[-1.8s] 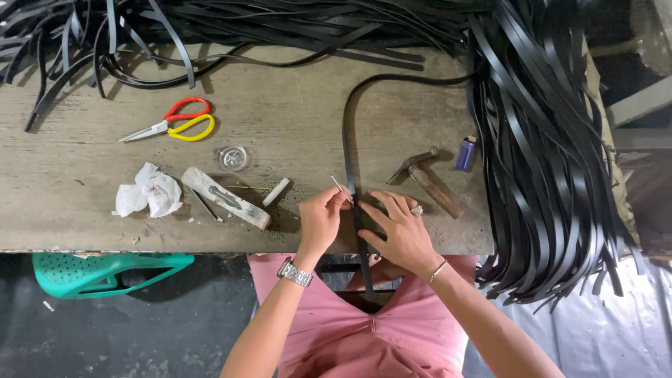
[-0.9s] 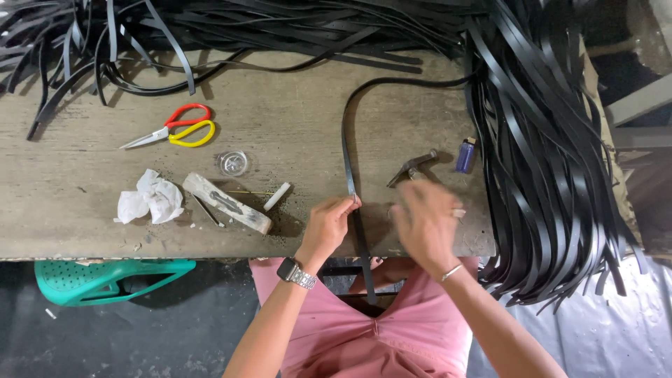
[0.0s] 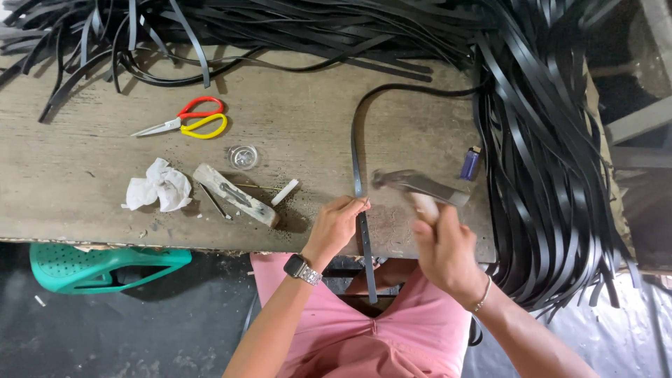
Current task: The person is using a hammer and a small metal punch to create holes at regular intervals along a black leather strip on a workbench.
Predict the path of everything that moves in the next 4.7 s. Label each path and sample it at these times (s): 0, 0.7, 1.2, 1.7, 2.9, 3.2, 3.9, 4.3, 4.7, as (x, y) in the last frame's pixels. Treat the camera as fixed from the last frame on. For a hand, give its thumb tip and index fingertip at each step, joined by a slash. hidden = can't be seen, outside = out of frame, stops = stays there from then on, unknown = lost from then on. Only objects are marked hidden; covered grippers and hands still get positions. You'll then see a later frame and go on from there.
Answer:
wooden-handled hammer: (423, 203) (436, 181) (436, 181) (436, 181) (395, 195) (429, 176) (441, 177) stops
small metal punch: (365, 202) (364, 201) (350, 190) (353, 190) (365, 203) (364, 199) (342, 185) (348, 187) (353, 190)
left hand: (364, 205)/(370, 204) (361, 205)/(367, 209) (350, 192)/(356, 197) (356, 193)/(361, 197) (361, 204)/(367, 205) (361, 204)/(367, 207) (345, 188)/(353, 192) (349, 190)/(356, 194) (355, 193)/(360, 197)
right hand: (418, 225)/(430, 229) (377, 212)/(377, 189) (356, 232)/(363, 203) (356, 235)/(364, 203) (392, 215)/(411, 220) (426, 189)/(439, 184) (366, 223)/(369, 204) (362, 224)/(364, 199) (364, 236)/(371, 211)

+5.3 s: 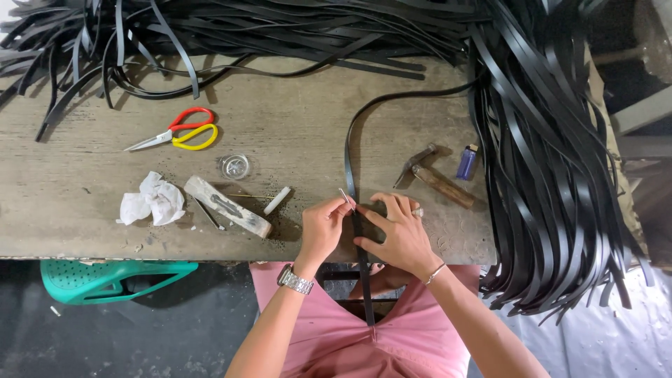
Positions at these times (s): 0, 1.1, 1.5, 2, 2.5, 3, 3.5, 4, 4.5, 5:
wooden-handled hammer: (436, 180) (425, 176) (404, 196) (417, 182) (417, 182) (417, 182) (416, 181) (384, 204) (384, 205) (418, 178)
small metal punch: (346, 198) (356, 202) (356, 202) (354, 200) (349, 197) (352, 200) (355, 203) stops
right hand: (359, 244)/(365, 217) (426, 188)/(440, 182) (400, 211)/(419, 209) (366, 222)/(362, 197) (361, 229)/(360, 205) (360, 229)/(361, 205) (417, 194)/(434, 173) (390, 224)/(406, 220) (394, 223)/(410, 227) (383, 209)/(384, 186)

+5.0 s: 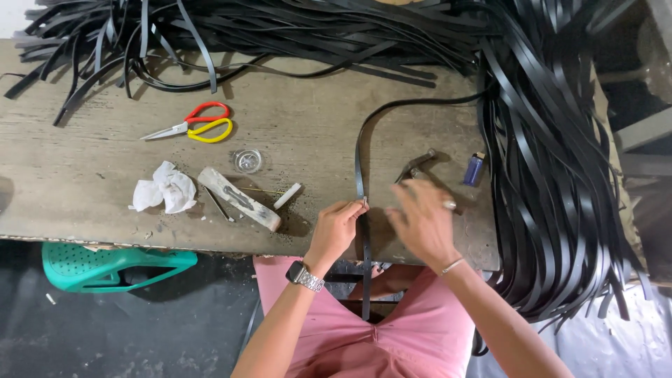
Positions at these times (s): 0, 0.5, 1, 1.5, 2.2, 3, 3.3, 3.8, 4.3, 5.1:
wooden-handled hammer: (422, 176) (422, 176) (422, 176) (433, 180) (411, 190) (432, 183) stops
small metal punch: (365, 203) (352, 193) (357, 195) (364, 200) (367, 202) (364, 200) (345, 189) (355, 196) (358, 197) (366, 205)
left hand: (363, 208)/(368, 210) (355, 196)/(360, 200) (357, 199)/(363, 204) (358, 205)/(368, 206) (363, 207)/(369, 206) (364, 205)/(367, 208) (349, 194)/(355, 199) (358, 200)/(363, 204) (358, 202)/(365, 205) (362, 209)/(369, 210)
right hand: (390, 209)/(392, 187) (361, 233)/(365, 205) (362, 234)/(366, 207) (428, 196)/(441, 174) (405, 214)/(425, 220) (386, 210)/(387, 192) (359, 230)/(367, 209) (361, 242)/(370, 212) (362, 241)/(368, 211) (425, 192)/(441, 189)

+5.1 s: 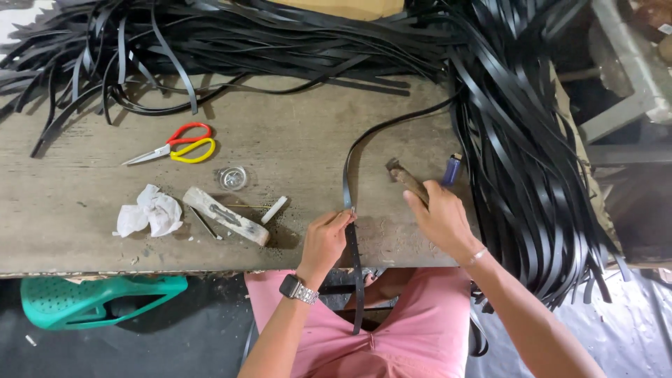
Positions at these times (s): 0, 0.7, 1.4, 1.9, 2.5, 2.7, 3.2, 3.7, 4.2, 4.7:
wooden-handled hammer: (412, 185) (377, 209) (417, 183) (417, 183) (417, 183) (413, 186) (379, 206) (397, 198) (414, 191) (414, 191)
small metal punch: (352, 213) (352, 215) (348, 209) (338, 205) (346, 208) (348, 211) (350, 212) (350, 211) (351, 209) (336, 202)
left hand: (348, 217)/(355, 218) (349, 218)/(354, 219) (350, 214)/(354, 218) (340, 207)/(347, 208) (339, 216)/(352, 217) (340, 216)/(352, 216) (347, 216)/(352, 217) (347, 215)/(352, 217) (348, 215)/(353, 217) (339, 205)/(345, 207)
right hand: (408, 196)/(423, 192) (380, 225)/(396, 228) (350, 230)/(351, 202) (350, 240)/(354, 214) (395, 205)/(399, 182) (413, 198)/(426, 190) (380, 221)/(394, 219) (396, 210)/(402, 208) (350, 233)/(352, 209) (349, 244)/(355, 220)

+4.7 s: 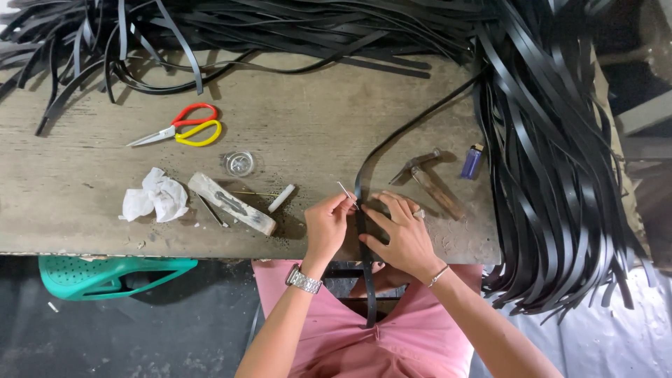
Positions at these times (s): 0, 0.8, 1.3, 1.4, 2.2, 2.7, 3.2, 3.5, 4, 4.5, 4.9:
wooden-handled hammer: (432, 186) (432, 186) (428, 181) (416, 185) (417, 189) (433, 188) stops
small metal punch: (348, 194) (359, 199) (359, 202) (360, 202) (361, 201) (344, 194) (348, 283) (332, 270) (332, 269) (355, 264) (369, 261)
black leather strip: (370, 156) (372, 156) (370, 156) (370, 156) (370, 156) (371, 156) (369, 157) (356, 161) (354, 163) (349, 161) (357, 159)
left hand: (350, 197)/(357, 199) (352, 205)/(364, 206) (353, 207)/(362, 205) (355, 206)/(363, 205) (357, 208)/(363, 207) (346, 198)/(354, 203) (351, 287)/(356, 288) (336, 277)/(339, 287) (334, 273)/(345, 279) (357, 268)/(366, 277) (373, 271)/(378, 280)
right hand: (360, 237)/(367, 213) (362, 237)/(367, 213) (421, 194)/(437, 195) (411, 206)/(425, 212) (415, 202)/(429, 192) (357, 233)/(361, 205) (363, 230)/(370, 199) (363, 271)/(350, 233) (352, 310)/(358, 300) (407, 270)/(379, 263) (382, 248)/(374, 255)

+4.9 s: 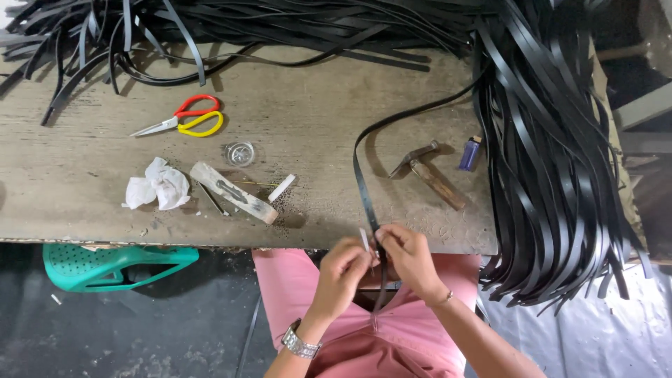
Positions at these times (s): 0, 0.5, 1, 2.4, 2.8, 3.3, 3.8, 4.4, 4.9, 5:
small metal punch: (366, 246) (349, 234) (391, 250) (348, 210) (346, 211) (388, 236) (349, 223) (341, 226) (329, 190) (324, 192)
left hand: (370, 256)/(375, 265) (356, 239)/(356, 233) (390, 261)/(393, 258) (349, 207)/(354, 208) (348, 209)/(355, 209) (387, 236)/(395, 228) (347, 229)/(358, 226) (343, 235)/(351, 234) (329, 197)/(325, 189) (336, 197)/(334, 183)
right hand: (379, 235)/(372, 242) (387, 241)/(384, 231) (392, 252)/(384, 256) (422, 225)/(419, 227) (414, 230)/(418, 250) (383, 263)/(386, 280) (411, 237)/(414, 211) (401, 260)/(410, 248) (379, 258)/(387, 244) (383, 260)/(389, 252)

